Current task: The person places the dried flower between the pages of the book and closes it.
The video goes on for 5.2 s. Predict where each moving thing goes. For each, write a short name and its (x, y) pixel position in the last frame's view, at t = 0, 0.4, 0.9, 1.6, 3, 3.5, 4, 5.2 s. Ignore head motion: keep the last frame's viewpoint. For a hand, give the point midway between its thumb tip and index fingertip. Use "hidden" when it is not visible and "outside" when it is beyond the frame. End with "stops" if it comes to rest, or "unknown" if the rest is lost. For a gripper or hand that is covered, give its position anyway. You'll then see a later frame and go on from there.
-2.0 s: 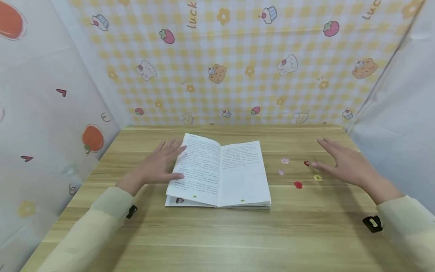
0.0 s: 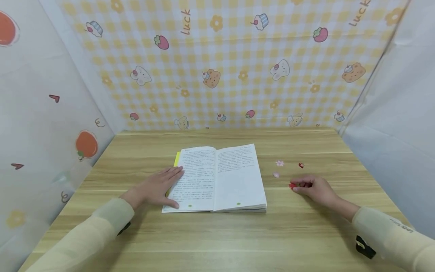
bright red dried flower: (292, 186) (293, 185) (292, 183) (263, 171) (221, 186) stops
right hand: (291, 186) (292, 188) (291, 183) (262, 171) (220, 186) (219, 187) (227, 175) (246, 151)

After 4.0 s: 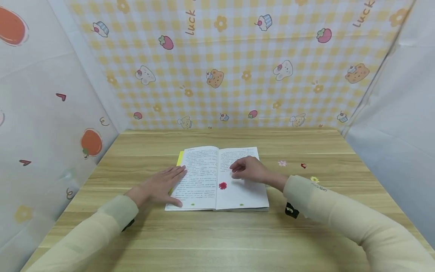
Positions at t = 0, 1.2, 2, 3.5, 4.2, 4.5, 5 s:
right hand: (229, 175) (248, 150) (251, 150) (240, 156) (220, 179) (218, 189) (212, 197)

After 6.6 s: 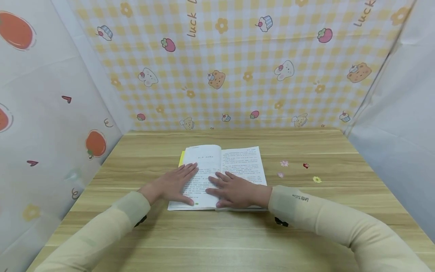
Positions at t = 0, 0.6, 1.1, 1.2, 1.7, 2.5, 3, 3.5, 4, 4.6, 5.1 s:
right hand: (208, 199) (219, 189) (247, 175) (254, 172) (287, 165) (315, 175) (315, 179) stops

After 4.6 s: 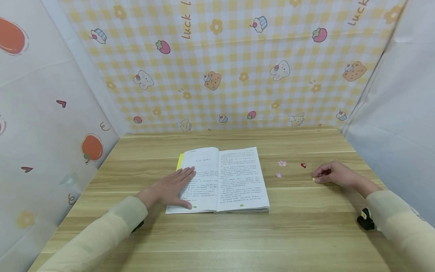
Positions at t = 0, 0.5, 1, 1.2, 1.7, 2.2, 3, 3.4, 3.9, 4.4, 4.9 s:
yellow dried flower: (314, 179) (314, 179) (304, 171) (297, 170) (271, 166) (248, 169) (225, 181) (223, 183) (224, 183) (226, 180) (226, 180)
right hand: (314, 180) (314, 178) (305, 172) (298, 169) (270, 167) (246, 168) (224, 180) (222, 184) (221, 184) (227, 178) (238, 165)

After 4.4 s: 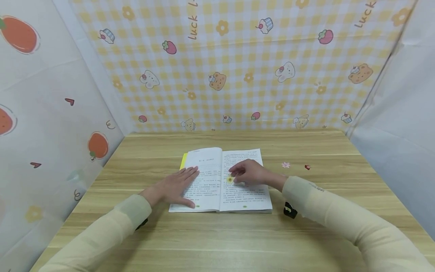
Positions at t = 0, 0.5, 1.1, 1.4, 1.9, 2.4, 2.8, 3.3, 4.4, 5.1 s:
right hand: (230, 178) (241, 165) (250, 155) (250, 153) (251, 154) (251, 154) (249, 151) (258, 148) (235, 172) (215, 190)

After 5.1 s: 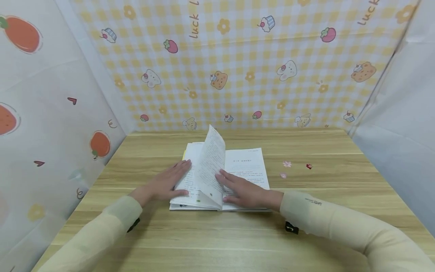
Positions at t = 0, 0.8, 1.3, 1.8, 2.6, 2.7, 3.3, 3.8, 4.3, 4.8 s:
left hand: (187, 178) (194, 165) (201, 182) (202, 184) unknown

